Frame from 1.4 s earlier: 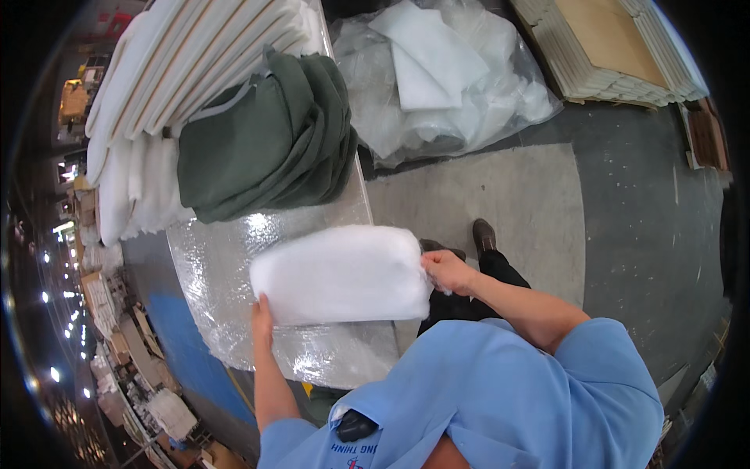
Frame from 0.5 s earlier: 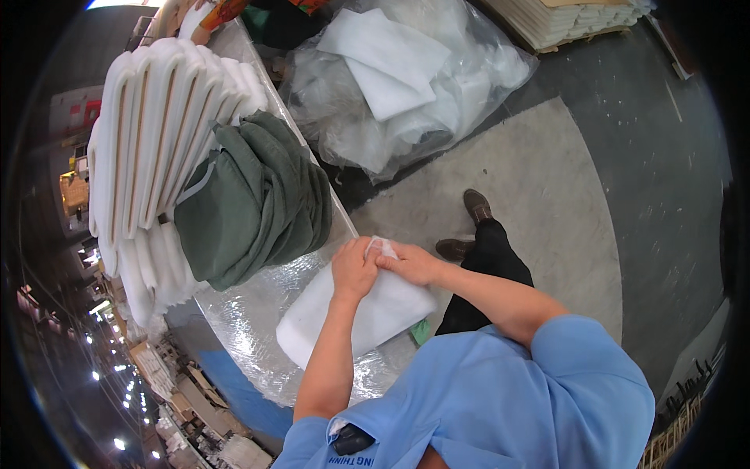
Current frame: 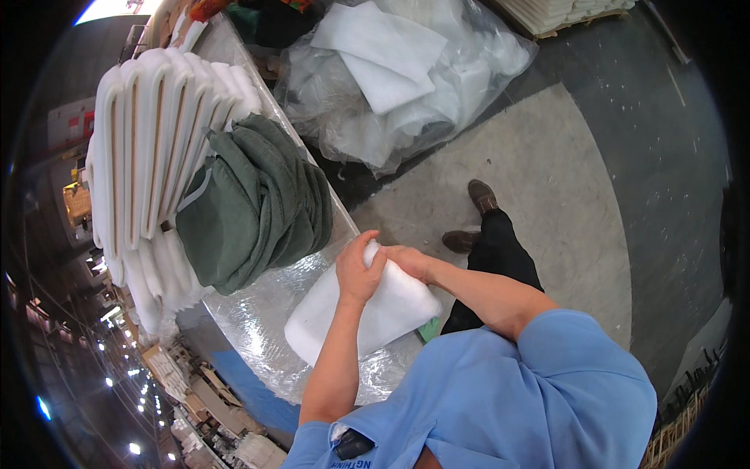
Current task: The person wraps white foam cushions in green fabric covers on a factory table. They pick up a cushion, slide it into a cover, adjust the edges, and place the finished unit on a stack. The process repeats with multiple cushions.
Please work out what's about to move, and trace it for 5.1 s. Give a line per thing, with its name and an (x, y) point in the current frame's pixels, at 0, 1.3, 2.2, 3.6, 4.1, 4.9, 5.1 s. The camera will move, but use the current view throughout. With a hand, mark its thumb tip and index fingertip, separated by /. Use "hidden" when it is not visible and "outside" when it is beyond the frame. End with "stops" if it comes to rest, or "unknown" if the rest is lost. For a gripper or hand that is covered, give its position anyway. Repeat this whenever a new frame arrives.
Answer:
white padded foam cushion: (362, 308) (364, 312) (363, 316) (347, 288) stops
left hand: (383, 250)/(376, 233) (368, 243)/(363, 226) (381, 249)/(376, 264) (413, 275)/(400, 243) (414, 274)/(401, 243) (391, 269)/(372, 241) (393, 266)/(375, 237)
right hand: (376, 243)/(365, 260) (372, 259)/(370, 270) (399, 290)/(397, 295) (407, 245)/(399, 254) (387, 269)/(383, 270) (396, 229)/(394, 247) (377, 265)/(369, 267)

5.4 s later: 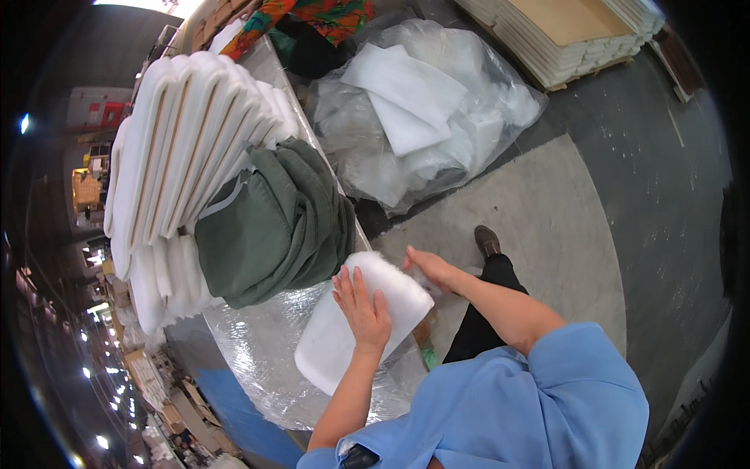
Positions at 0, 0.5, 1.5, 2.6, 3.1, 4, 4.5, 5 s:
white padded foam cushion: (360, 319) (360, 323) (339, 327) (330, 358) (350, 334) (352, 334) (349, 321) (353, 322)
small tuft of white batting: (422, 279) (428, 277) (441, 272) (372, 330) hidden hidden hidden hidden
left hand: (383, 291)/(359, 267) (387, 290)/(367, 268) (401, 302)/(382, 281) (383, 320)/(369, 312) (363, 334)/(337, 338) (355, 324)/(332, 331) (354, 317)/(329, 326) (357, 318)/(333, 324)
right hand: (400, 256)/(394, 267) (399, 285)/(399, 288) (415, 269)/(417, 275) (353, 329)/(349, 322) (343, 276)/(353, 276) (321, 343)/(313, 346) (317, 366)/(319, 351) (317, 376)/(318, 362)

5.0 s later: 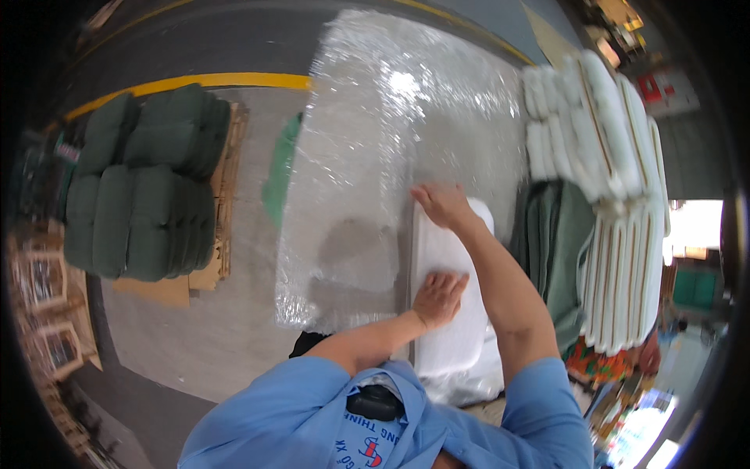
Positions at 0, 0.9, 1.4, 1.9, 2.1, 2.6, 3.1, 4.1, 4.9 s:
white padded foam cushion: (451, 285) (431, 280) (442, 278) (453, 282) stops
small tuft of white batting: hidden (430, 175) (334, 264) (349, 315) (358, 342) (256, 203) hidden hidden hidden
left hand: (458, 299)/(467, 274) (437, 171)/(426, 166) (340, 254)/(352, 239) (375, 363)/(372, 317) (350, 344)/(357, 312) (254, 208)/(265, 200) (301, 127)/(302, 124) (271, 116)/(283, 104) (359, 269)/(368, 263)
right hand: (416, 191)/(421, 193) (442, 371)/(424, 355) (432, 377)/(455, 364) (367, 380)/(369, 365) (370, 352)/(370, 342) (303, 221)/(316, 182) (332, 191)/(356, 170) (326, 173)/(349, 156) (370, 380)/(373, 371)

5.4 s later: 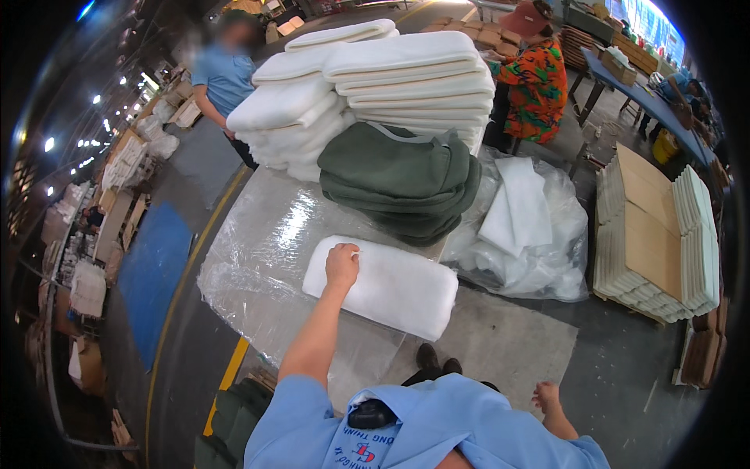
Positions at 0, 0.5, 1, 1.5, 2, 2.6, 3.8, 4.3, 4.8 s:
white padded foam cushion: (382, 285) (386, 286) (386, 287) (382, 287) (379, 293) (379, 289) (380, 293) (346, 310) (375, 332)
left hand: (360, 251)/(361, 245) (368, 248)/(370, 246) (325, 244)/(324, 241) (384, 408)/(382, 407) (368, 381)/(360, 370) (367, 324)/(368, 312) (307, 234)/(315, 250) (237, 347)/(261, 345) (339, 353)/(329, 342)
right hand: (536, 382)/(535, 383) (517, 376)/(515, 377) (530, 358)/(529, 361) (517, 287)/(516, 289) (447, 274)/(440, 286) (449, 306)/(447, 311) (462, 285)/(458, 286) (424, 232)/(420, 236) (420, 243)/(420, 242)

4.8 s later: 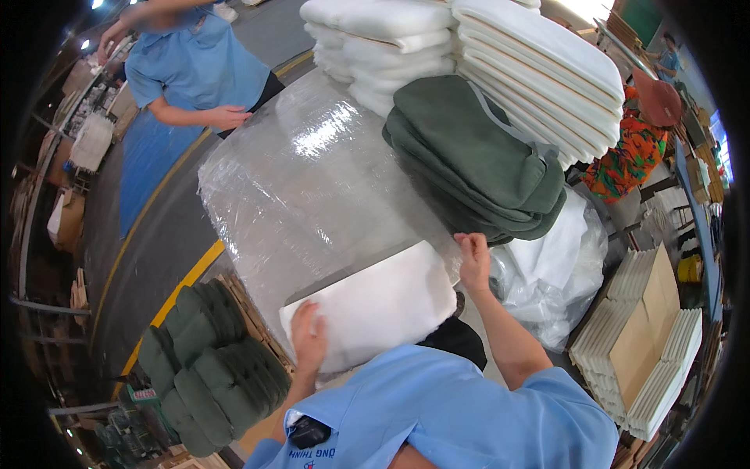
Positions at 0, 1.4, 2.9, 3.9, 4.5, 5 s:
left hand: (326, 319)/(318, 303) (375, 319)/(361, 290) outside (521, 447)/(505, 434) (531, 442)/(509, 437) (455, 442)/(433, 444)
right hand: (460, 240)/(459, 238) (379, 315)/(378, 279) (392, 331)/(377, 300) (392, 322)/(373, 297) (391, 325)/(372, 299) (391, 330)/(372, 302)

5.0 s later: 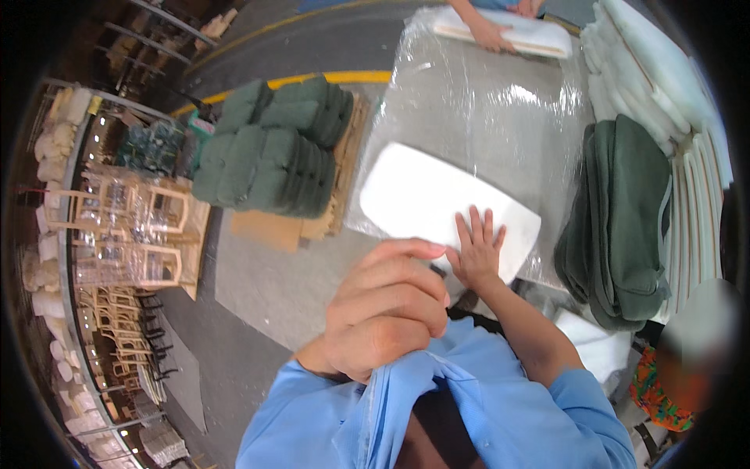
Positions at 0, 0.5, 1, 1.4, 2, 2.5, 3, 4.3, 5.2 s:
white padded foam cushion: (449, 211) (446, 208) (448, 210) (447, 211) (446, 210) (449, 209) (456, 212) (449, 194) (455, 188)
left hand: (447, 358)/(428, 339) (437, 377)/(417, 360) (438, 420)/(423, 432) (421, 421)/(400, 426) (394, 351)/(371, 348) (416, 356)/(396, 341) (372, 176)/(375, 176) (363, 134)/(366, 155) (404, 178)/(408, 152)
right hand: (446, 249)/(458, 214) (444, 247)/(457, 213) (446, 246)/(458, 213) (447, 246)/(458, 213) (446, 247)/(459, 213) (445, 248)/(459, 213) (446, 244)/(458, 214) (550, 218)/(532, 251) (484, 206)/(500, 188)

